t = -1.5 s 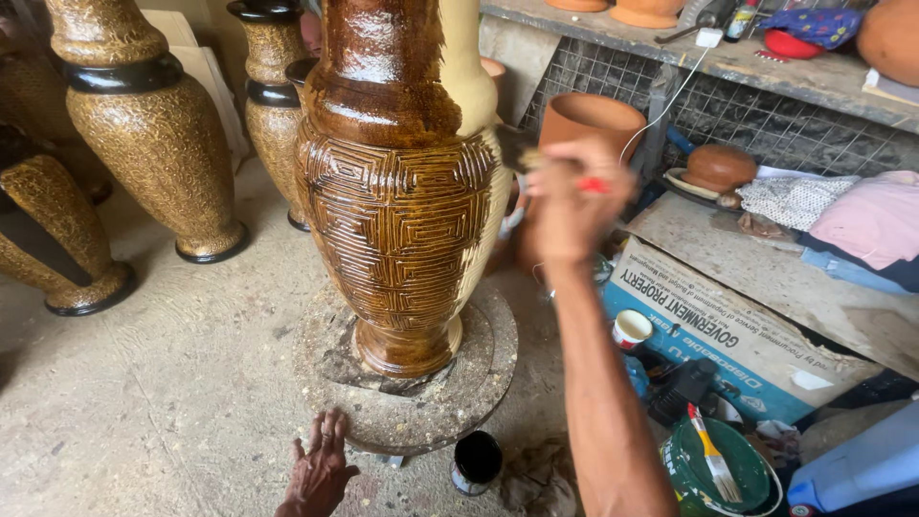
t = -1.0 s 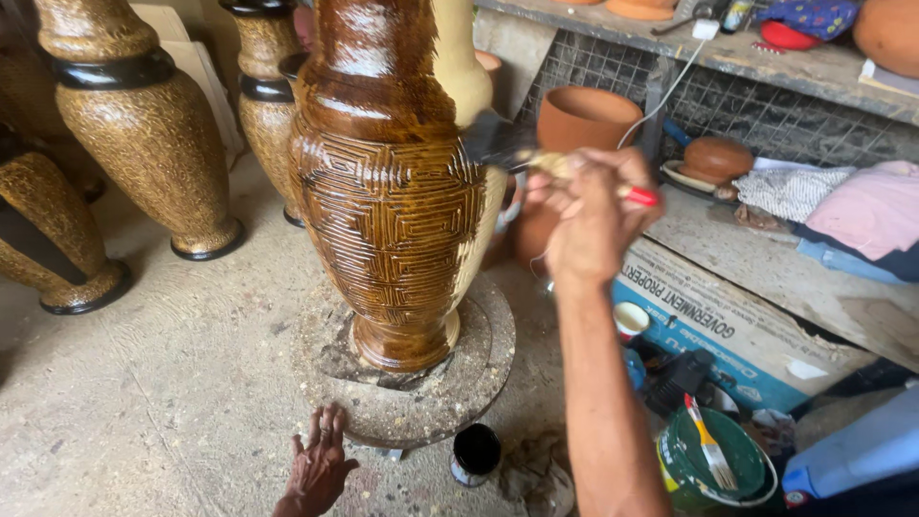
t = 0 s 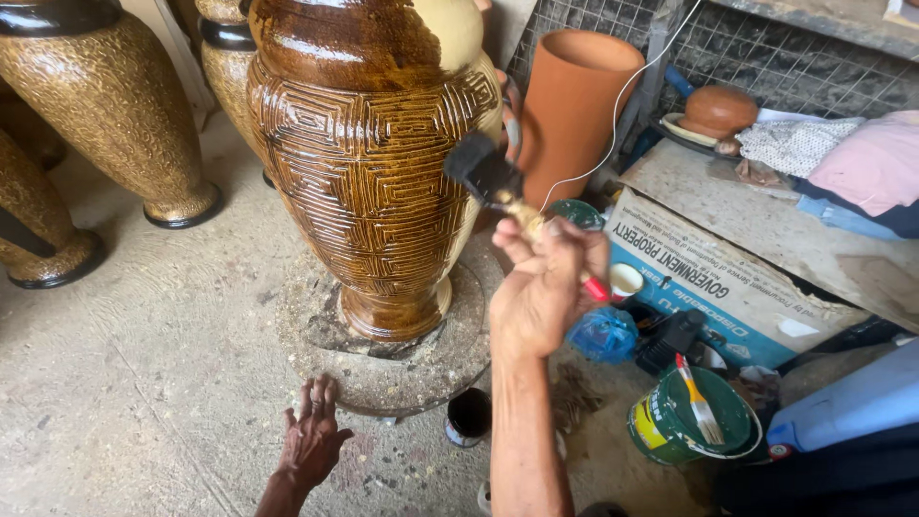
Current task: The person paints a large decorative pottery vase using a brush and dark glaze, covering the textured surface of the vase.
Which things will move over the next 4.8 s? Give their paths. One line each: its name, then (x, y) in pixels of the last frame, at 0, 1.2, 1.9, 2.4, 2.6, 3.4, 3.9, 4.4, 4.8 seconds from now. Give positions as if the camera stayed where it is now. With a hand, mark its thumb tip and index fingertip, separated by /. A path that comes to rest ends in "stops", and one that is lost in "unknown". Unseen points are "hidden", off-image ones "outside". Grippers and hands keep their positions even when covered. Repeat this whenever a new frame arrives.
paintbrush with black bristles and red-tipped handle: (520, 213) (461, 325) (408, 328) (433, 315) (498, 301) (456, 338) (453, 332) (451, 325) (481, 294)
left hand: (353, 432)/(332, 379) (353, 425)/(332, 373) (351, 429)/(329, 378) (351, 424)/(331, 374) (347, 423)/(328, 372) (344, 419)/(326, 368) stops
right hand: (555, 236)/(560, 240) (479, 329)/(483, 331) (426, 343)/(431, 337) (458, 326)/(461, 321) (512, 309)/(516, 307) (472, 346)/(474, 345) (470, 340)/(469, 338) (461, 337)/(460, 326) (490, 303)/(489, 300)

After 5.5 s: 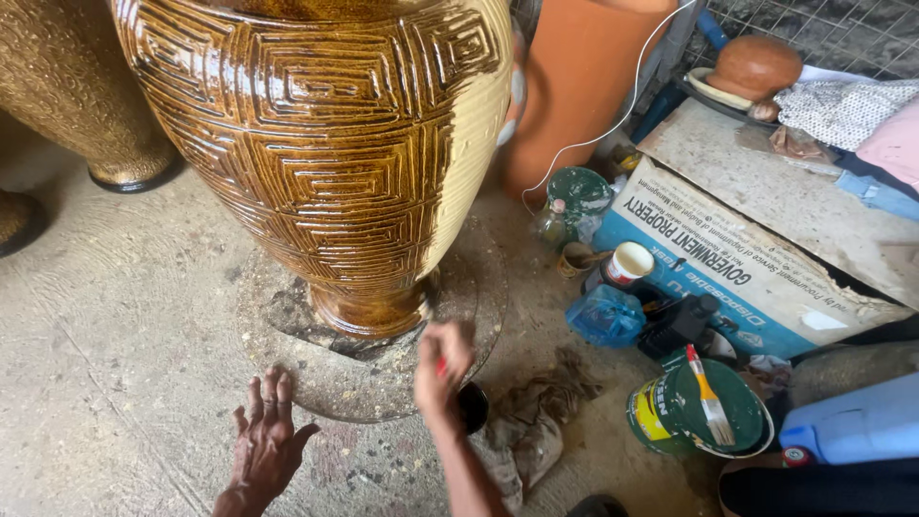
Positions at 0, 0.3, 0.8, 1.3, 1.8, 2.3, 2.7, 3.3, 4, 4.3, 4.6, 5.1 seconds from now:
paintbrush with black bristles and red-tipped handle: (434, 330) (447, 332) (442, 349) (435, 368) (477, 362) (441, 230) (290, 206) outside outside hidden hidden hidden
large vase with carved geometric pattern: (333, 129) (333, 129) (333, 129) (341, 134) (339, 129) (300, 91) (267, 86) (209, 34) stops
round speckled turntable: (373, 332) (373, 330) (371, 333) (372, 333) (379, 341) (362, 330) (355, 328) (367, 320) (371, 326) (361, 333) stops
left hand: (317, 427)/(284, 370) (319, 428)/(284, 374) (318, 429)/(281, 374) (316, 431)/(283, 375) (310, 434)/(279, 379) (311, 430)/(276, 377) (310, 429)/(274, 377) (322, 424)/(284, 366) (299, 399)/(293, 366) (284, 387)/(273, 355) stops
right hand: (428, 326)/(425, 335) (461, 335)/(461, 332) (444, 354)/(443, 351) (452, 378)/(456, 371) (485, 360)/(493, 360) (487, 252)/(493, 241) (333, 236)/(332, 229) outside outside unknown

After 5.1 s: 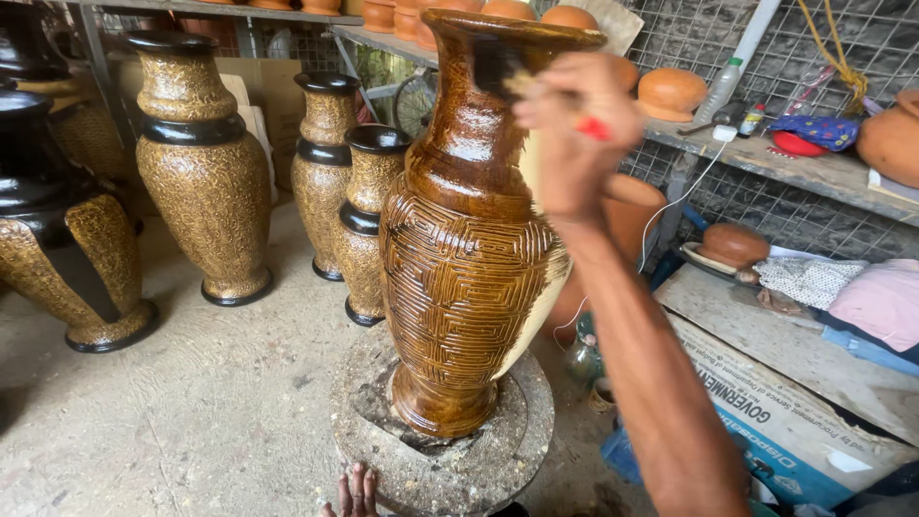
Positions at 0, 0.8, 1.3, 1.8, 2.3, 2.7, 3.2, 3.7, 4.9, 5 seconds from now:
paintbrush with black bristles and red-tipped handle: (526, 86) (700, 98) (633, 122) (473, 130) (537, 139) (579, 153) (506, 172) (577, 145) (560, 194) (645, 207)
left hand: (374, 479)/(373, 447) (369, 482)/(371, 449) (367, 493)/(369, 460) outside/(367, 465) stops
right hand: (545, 87)/(542, 88) (722, 80)/(714, 85) (675, 119)/(671, 116) (479, 137)/(476, 139) (539, 150)/(550, 141) (612, 137)/(604, 145) (507, 180)/(513, 188) (596, 150)/(598, 150) (590, 182)/(582, 193) (661, 192)/(653, 202)

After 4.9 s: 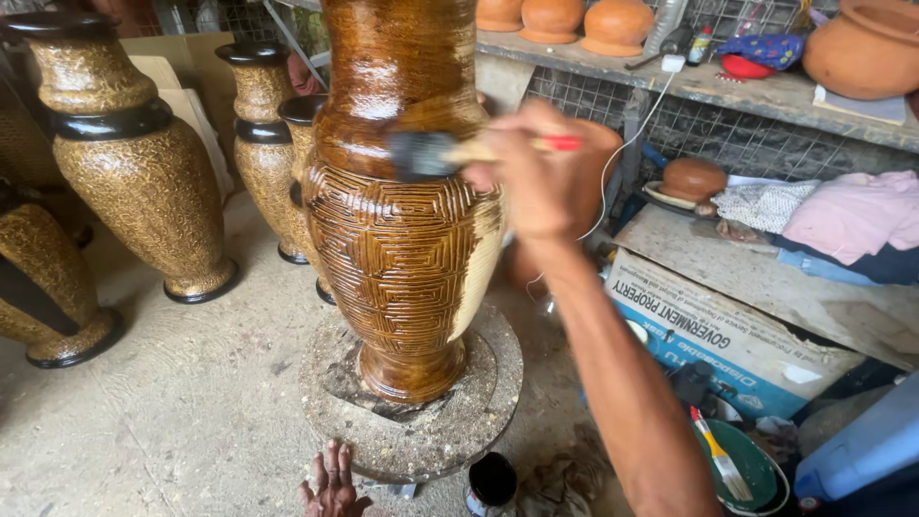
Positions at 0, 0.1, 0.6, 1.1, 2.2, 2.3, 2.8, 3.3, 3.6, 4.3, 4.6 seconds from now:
paintbrush with black bristles and red-tipped handle: (474, 151) (561, 156) (482, 194) (431, 235) (540, 209) (470, 230) (463, 266) (520, 309) (430, 328) (527, 281) (594, 270)
right hand: (503, 134)/(497, 147) (575, 139)/(569, 150) (511, 189)/(507, 185) (442, 244)/(441, 245) (536, 198)/(531, 202) (468, 238)/(469, 233) (486, 280)/(477, 287) (519, 330)/(514, 330) (438, 354)/(434, 352) (561, 291)/(563, 285) (609, 279)/(614, 274)

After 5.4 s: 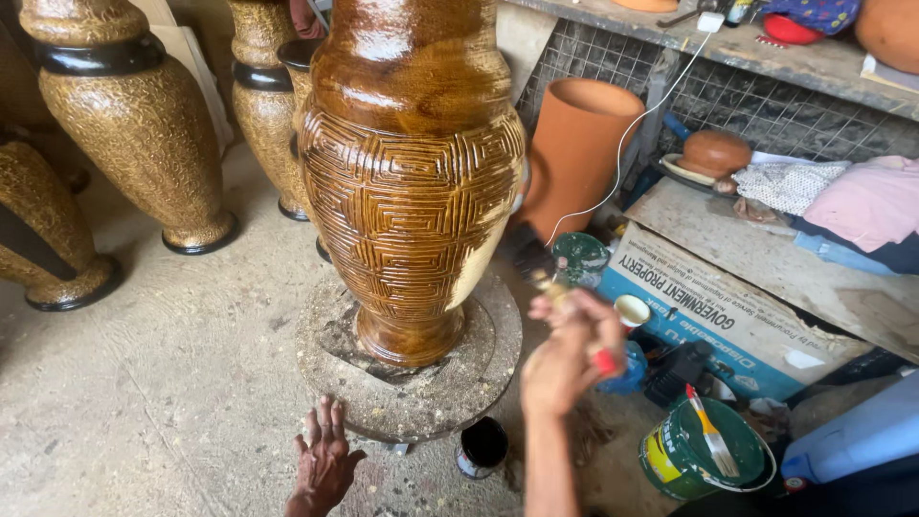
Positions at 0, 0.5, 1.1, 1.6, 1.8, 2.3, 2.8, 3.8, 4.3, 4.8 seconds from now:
paintbrush with black bristles and red-tipped handle: (553, 292) (526, 315) (516, 326) (516, 326) (494, 304) (520, 252) (477, 331) (409, 357) (453, 362) (569, 435)
right hand: (555, 305)/(560, 300) (536, 330)/(541, 321) (537, 323)/(536, 320) (534, 327)/(533, 322) (512, 332)/(519, 320) (532, 288)/(541, 279) (483, 360)/(487, 355) (416, 378)/(417, 375) (466, 371)/(467, 367) (582, 428)/(586, 424)

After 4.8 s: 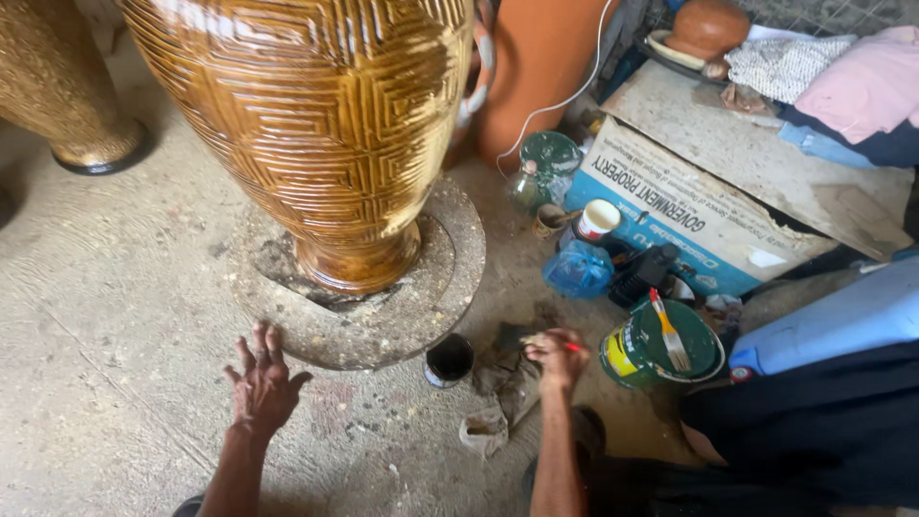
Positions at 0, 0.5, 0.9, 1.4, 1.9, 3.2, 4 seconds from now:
paintbrush with black bristles and red-tipped handle: (531, 340) (460, 343) (452, 349) (453, 351) (448, 358) (448, 353) (492, 355)
large vase with carved geometric pattern: (319, 108) (319, 108) (319, 108) (319, 108) (319, 108) (313, 102) (291, 19)
left hand: (311, 375)/(273, 327) (304, 369)/(267, 327) (306, 367)/(271, 325) (306, 368)/(269, 327) (305, 367)/(268, 326) (301, 366)/(262, 323) (296, 362)/(257, 316)
right hand: (544, 334)/(549, 329) (463, 339)/(464, 334) (447, 344)/(452, 338) (452, 348)/(452, 341) (447, 356)/(450, 347) (449, 348)/(451, 345) (516, 330)/(511, 337)

